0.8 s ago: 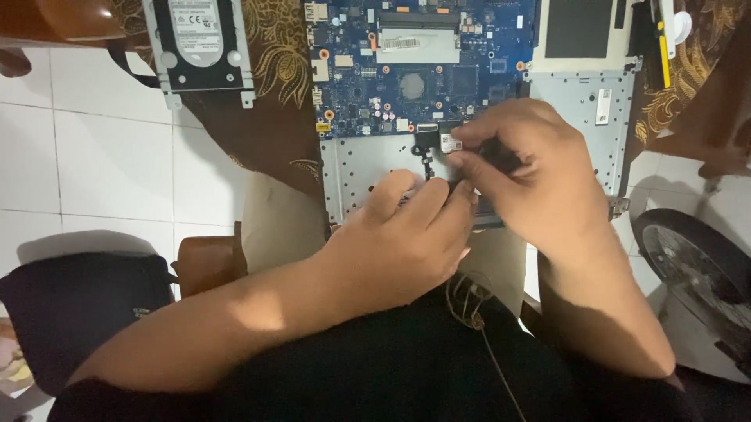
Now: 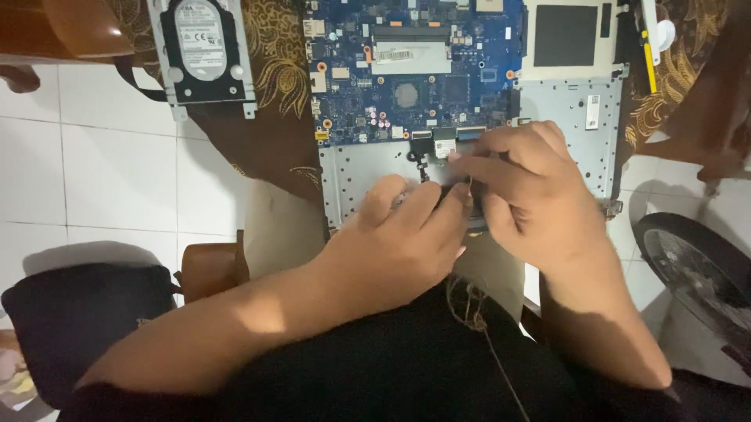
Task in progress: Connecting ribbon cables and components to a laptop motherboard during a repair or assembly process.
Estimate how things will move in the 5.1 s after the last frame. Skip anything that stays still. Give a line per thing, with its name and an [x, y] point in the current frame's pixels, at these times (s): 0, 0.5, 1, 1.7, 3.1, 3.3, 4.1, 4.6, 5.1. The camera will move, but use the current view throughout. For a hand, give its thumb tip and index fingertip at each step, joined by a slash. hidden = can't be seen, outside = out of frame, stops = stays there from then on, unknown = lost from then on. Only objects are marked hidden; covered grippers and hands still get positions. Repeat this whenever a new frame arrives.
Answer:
left hand: [461, 225]/[448, 223] [461, 240]/[459, 195] [462, 230]/[458, 189] [469, 248]/[428, 253] [428, 286]/[403, 289] [426, 275]/[409, 278] outside outside outside
right hand: [493, 174]/[452, 167] [486, 181]/[453, 167] [489, 201]/[463, 177] [464, 219]/[454, 177] [488, 262]/[513, 278] [490, 261]/[499, 274] [480, 260]/[472, 255] [473, 259]/[469, 257] [472, 258]/[465, 252]

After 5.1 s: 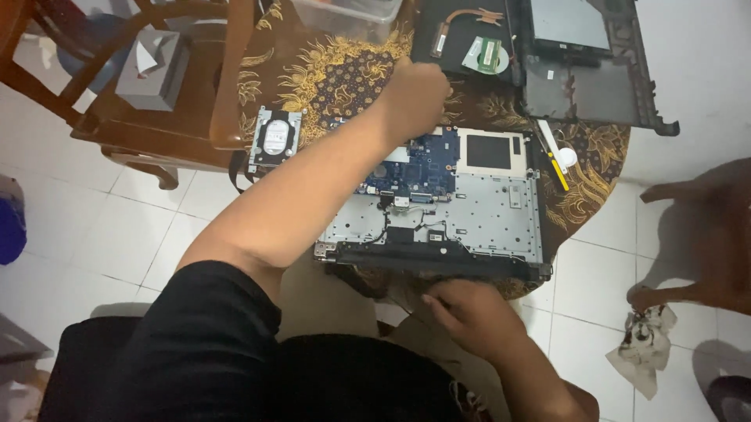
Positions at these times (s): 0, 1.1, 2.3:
left hand: [431, 101]/[425, 111] [440, 106]/[427, 106] [450, 117]/[432, 126]

